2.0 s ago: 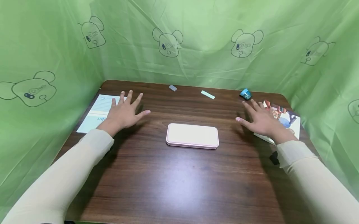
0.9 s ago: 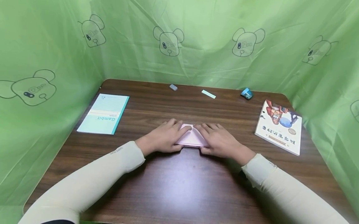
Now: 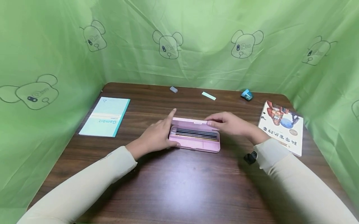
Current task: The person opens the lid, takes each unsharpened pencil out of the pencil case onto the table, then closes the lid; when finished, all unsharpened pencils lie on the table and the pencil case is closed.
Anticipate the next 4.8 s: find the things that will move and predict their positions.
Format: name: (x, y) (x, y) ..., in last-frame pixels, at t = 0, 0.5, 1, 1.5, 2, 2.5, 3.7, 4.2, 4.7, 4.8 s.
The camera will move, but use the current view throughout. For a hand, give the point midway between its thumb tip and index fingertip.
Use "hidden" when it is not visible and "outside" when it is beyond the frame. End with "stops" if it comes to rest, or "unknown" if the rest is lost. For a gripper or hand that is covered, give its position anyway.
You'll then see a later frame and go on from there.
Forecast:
dark blue striped pencil: hidden hidden hidden hidden hidden hidden (193, 134) (222, 112) (230, 112) (228, 114)
left hand: (177, 127) (175, 127) (176, 130) (175, 135) (174, 139) stops
right hand: (205, 123) (207, 109) (207, 108) (212, 109) (201, 137) (205, 138) (207, 137) (235, 113) (243, 114) (241, 116)

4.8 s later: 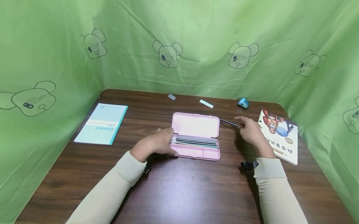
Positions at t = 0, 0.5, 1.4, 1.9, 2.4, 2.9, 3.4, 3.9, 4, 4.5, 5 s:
yellow pencil: (194, 145) (194, 145) (194, 145) (194, 145) (194, 145) (195, 142) (233, 120) (235, 126) stops
right hand: (238, 123) (231, 130) (203, 139) (199, 144) (198, 147) (200, 143) (237, 125) (239, 131) (238, 131) (238, 130) (214, 132)

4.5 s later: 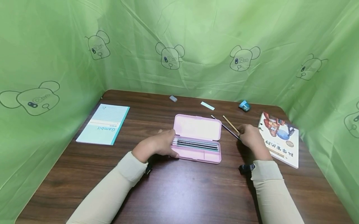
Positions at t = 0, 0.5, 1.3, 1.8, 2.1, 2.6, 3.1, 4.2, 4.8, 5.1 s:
black pencil: hidden hidden hidden hidden (196, 146) (196, 146) (205, 132) (229, 130) stops
right hand: (238, 132) (215, 134) (200, 149) (200, 148) (200, 149) (200, 149) (207, 134) (235, 132) (226, 127) (206, 140)

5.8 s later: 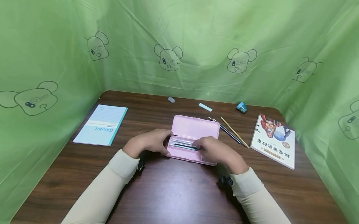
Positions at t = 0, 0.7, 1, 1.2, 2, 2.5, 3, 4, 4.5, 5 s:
teal pencil: hidden (193, 149) (194, 147) (198, 139) (226, 130) (226, 134) stops
teal striped pencil with eraser: hidden hidden hidden hidden hidden hidden hidden (193, 147) (193, 148) (207, 124)
right hand: (197, 151) (195, 150) (196, 149) (201, 140) (227, 133) (225, 135) (223, 131) (195, 149) (196, 150) (211, 130)

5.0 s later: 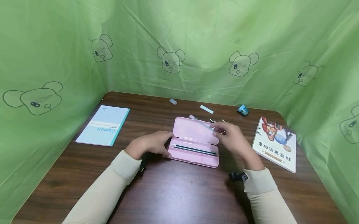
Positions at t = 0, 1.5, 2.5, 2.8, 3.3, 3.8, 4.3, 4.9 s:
teal striped pencil with eraser: (209, 126) (230, 133) stops
teal pencil: (195, 150) (195, 150) (194, 150) (194, 150) (194, 150) (198, 141) (225, 123) (226, 135)
right hand: (212, 131) (234, 133) (199, 151) (199, 152) (201, 151) (203, 141) (231, 128) (230, 136)

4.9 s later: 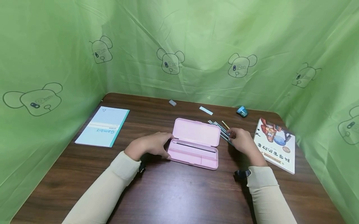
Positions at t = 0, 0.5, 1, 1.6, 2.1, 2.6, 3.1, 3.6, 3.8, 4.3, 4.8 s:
black and silver striped pencil: (194, 147) (194, 147) (194, 147) (193, 147) (194, 148) (192, 152) (214, 123) (224, 125) (224, 126) (227, 131) (227, 132)
right hand: (229, 137) (229, 137) (220, 134) (198, 153) (198, 154) (197, 154) (219, 127) (229, 129) (230, 129) (231, 131) (226, 126)

